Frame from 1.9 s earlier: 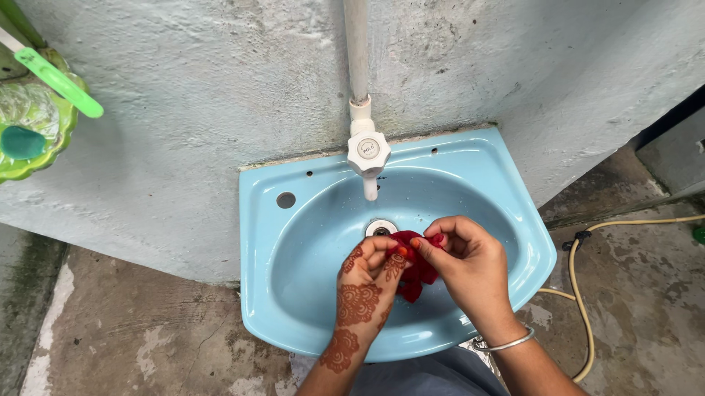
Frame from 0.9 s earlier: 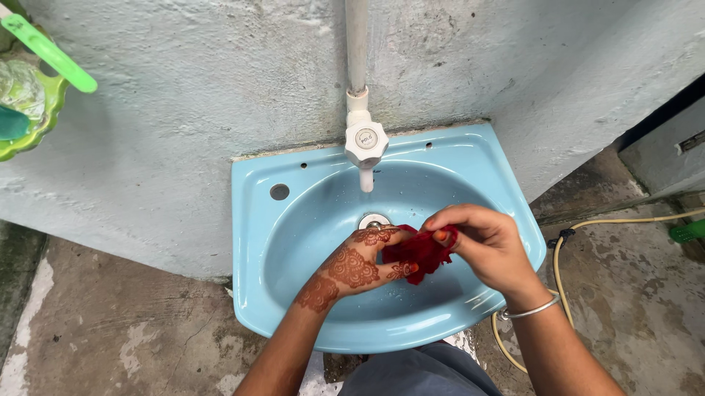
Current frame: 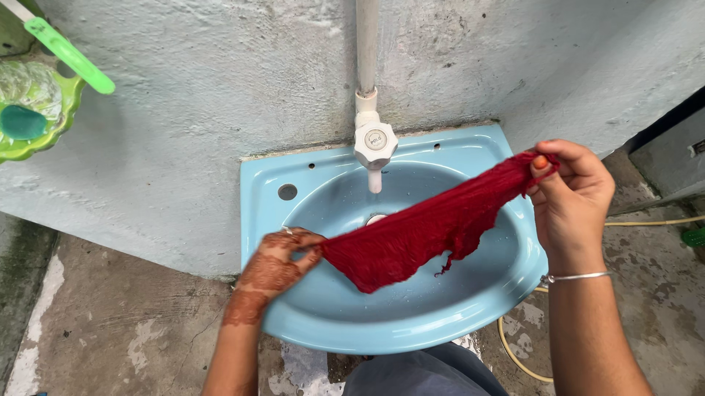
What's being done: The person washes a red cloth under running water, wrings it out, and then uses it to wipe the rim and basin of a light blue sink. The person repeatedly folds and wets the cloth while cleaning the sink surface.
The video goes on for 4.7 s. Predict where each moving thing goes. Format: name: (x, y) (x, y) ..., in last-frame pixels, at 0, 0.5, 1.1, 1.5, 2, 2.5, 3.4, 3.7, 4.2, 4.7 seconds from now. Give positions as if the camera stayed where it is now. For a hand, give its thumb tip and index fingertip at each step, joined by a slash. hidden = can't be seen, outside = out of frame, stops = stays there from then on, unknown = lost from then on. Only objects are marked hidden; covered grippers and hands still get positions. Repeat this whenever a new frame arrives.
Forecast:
red cloth: (430, 228) (422, 215) (422, 199) (408, 228) (416, 200) (392, 231) (394, 258) (393, 256) (400, 261) (394, 241)
left hand: (323, 252)/(325, 243) (319, 266)/(317, 265) (308, 227)/(303, 204) (292, 233)/(284, 217) (293, 217)/(286, 201) (307, 234)/(308, 228) (345, 326)/(345, 310) (349, 349)/(355, 310) (341, 262)/(345, 255) (328, 258)/(328, 248)
right hand: (537, 160)/(542, 146) (525, 165)/(523, 158) (538, 170)/(539, 158) (563, 180)/(558, 174) (545, 176)/(538, 175) (474, 171)/(470, 165) (462, 260)/(471, 247) (475, 264)/(491, 258) (420, 233)/(408, 219) (450, 228)/(448, 220)

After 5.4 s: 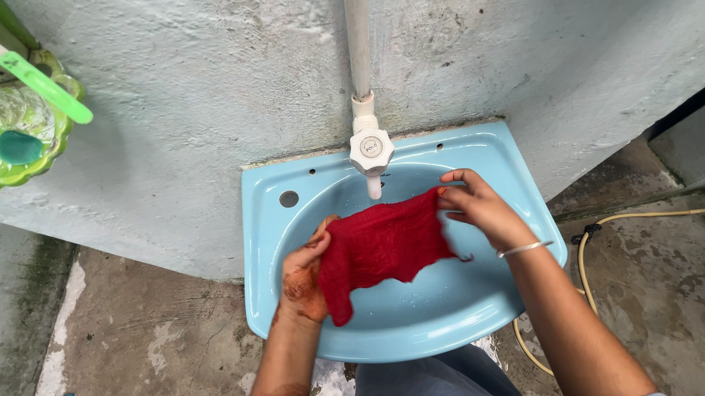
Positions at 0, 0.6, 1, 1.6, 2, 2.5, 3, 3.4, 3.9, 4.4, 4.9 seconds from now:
red cloth: (386, 244) (403, 275) (412, 273) (420, 290) (408, 283) (398, 231) (379, 258) (407, 286) (410, 285) (408, 291) (398, 277)
left hand: (326, 234)/(339, 220) (372, 245)/(385, 235) (381, 275)/(377, 262) (391, 284)/(394, 273) (381, 280)/(381, 267) (392, 267)/(371, 255) (352, 250)/(376, 240) (403, 282)/(405, 268) (425, 311)/(424, 289) (376, 265)/(392, 265) (356, 261)/(391, 253)
right hand: (445, 192)/(443, 184) (431, 216)/(391, 243) (443, 249)/(414, 249) (450, 276)/(421, 268) (440, 268)/(418, 265) (410, 250)/(401, 229) (407, 290)/(389, 266) (427, 250)/(421, 251) (407, 262)/(406, 257) (420, 249)/(412, 237) (440, 288)/(420, 261)

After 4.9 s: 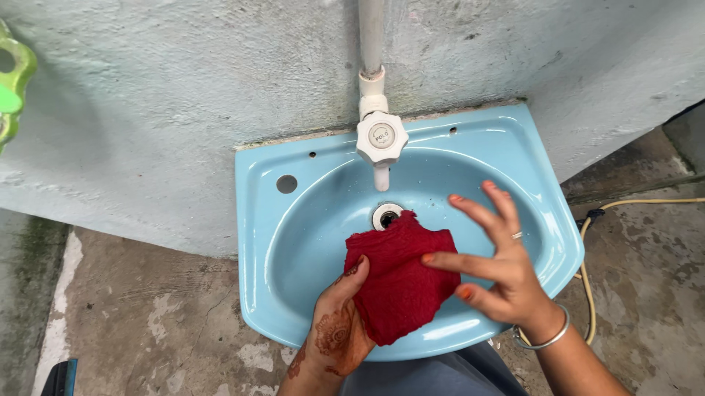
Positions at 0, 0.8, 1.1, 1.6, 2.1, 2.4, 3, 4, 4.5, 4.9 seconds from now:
red cloth: (402, 275) (393, 272) (393, 272) (393, 267) (405, 279) (415, 287) (417, 279) (418, 275) (421, 271) (420, 266)
left hand: (357, 257)/(396, 248) (350, 256)/(393, 241) (346, 265)/(392, 245) (334, 267)/(387, 243) (381, 288)/(387, 268) (395, 282)/(410, 270) (410, 268)/(399, 234) (395, 273)/(392, 225) (384, 263)/(391, 226) (400, 277)/(405, 246)
right hand: (450, 295)/(428, 260) (428, 287)/(410, 213) (430, 291)/(407, 225) (458, 329)/(409, 275) (453, 256)/(435, 221) (449, 252)/(412, 251) (439, 259)/(420, 248) (437, 276)/(431, 264) (438, 259)/(437, 252) (436, 278)/(423, 258)

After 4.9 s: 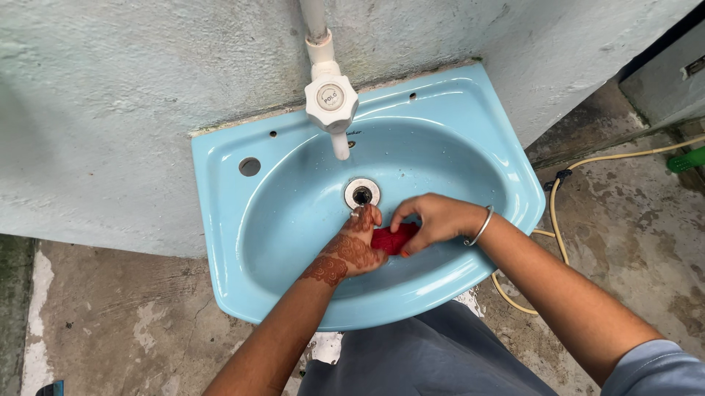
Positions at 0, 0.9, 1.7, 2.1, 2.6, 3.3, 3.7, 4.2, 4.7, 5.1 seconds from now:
red cloth: (394, 239) (362, 200) (357, 194) (358, 191) (358, 189) (360, 187) (358, 188) (350, 189) (353, 195) (355, 195)
left hand: (377, 252)/(379, 221) (333, 199)/(339, 197) (321, 174)/(337, 186) (322, 168)/(339, 189) (317, 167)/(335, 188) (322, 180)/(332, 179) (325, 180)/(333, 180) (323, 186)/(327, 183) (327, 189)/(329, 188) (332, 190)/(334, 187)
right hand: (411, 248)/(397, 231) (392, 192)/(378, 178) (375, 153)/(370, 172) (376, 147)/(378, 172) (378, 147)/(381, 172) (403, 146)/(380, 162) (396, 154)/(377, 163) (609, 138)/(593, 103) (494, 158)/(476, 151) (597, 131)/(588, 97)

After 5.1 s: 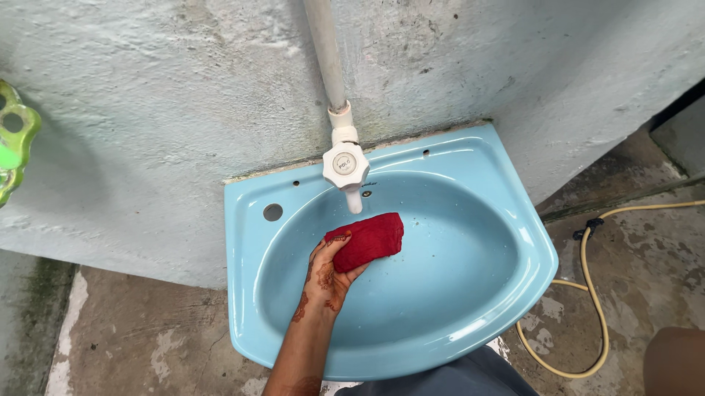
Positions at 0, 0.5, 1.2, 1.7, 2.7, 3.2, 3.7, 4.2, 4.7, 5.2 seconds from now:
red cloth: (367, 241) (402, 251) (371, 245) (365, 241) (348, 269) (376, 247) (383, 236) (379, 243) (379, 248) (356, 262)
left hand: (344, 236)/(348, 231) (377, 242)/(381, 244) (346, 246)/(355, 238) (346, 247)/(351, 237) (296, 270)/(317, 261) (329, 248)/(357, 243) (345, 249)/(365, 254) (331, 253)/(367, 231) (335, 246)/(364, 235) (333, 264)/(325, 249)
right hand: (592, 204)/(586, 167) (428, 222)/(414, 212) (348, 194)/(317, 150) (398, 163)/(390, 160) (377, 241)/(365, 247) (398, 226)/(386, 227) (396, 244)/(380, 236) (393, 193)/(385, 195) (382, 209)/(373, 223) (377, 234)/(363, 241)

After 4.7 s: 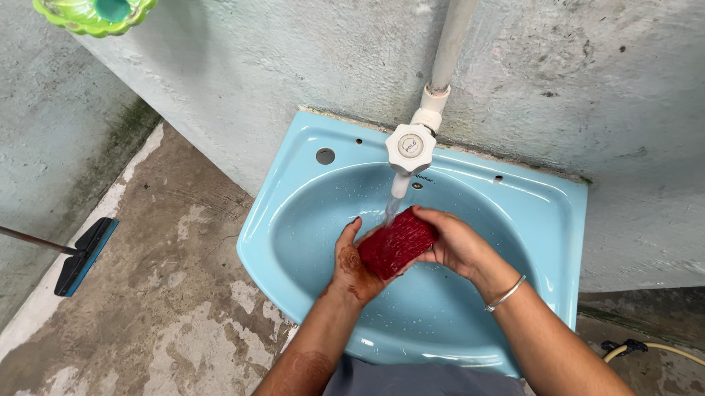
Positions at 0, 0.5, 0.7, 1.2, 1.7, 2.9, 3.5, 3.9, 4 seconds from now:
red cloth: (397, 243) (368, 243) (371, 239) (384, 231) (387, 227) (414, 220) (397, 226) stops
left hand: (357, 218)/(390, 223) (347, 232)/(347, 215) (350, 236)/(353, 210) (351, 232)/(359, 211) (353, 247)/(361, 208) (366, 235)/(366, 227) (361, 225)/(362, 226) (367, 235)/(370, 219) (370, 234)/(372, 221)
right hand: (420, 208)/(404, 217) (402, 229)/(386, 228) (404, 225)/(389, 226) (418, 225)/(401, 213) (422, 220)/(409, 206) (412, 220)/(411, 200) (411, 224)/(408, 203) (421, 214)/(418, 196) (422, 213)/(419, 196)

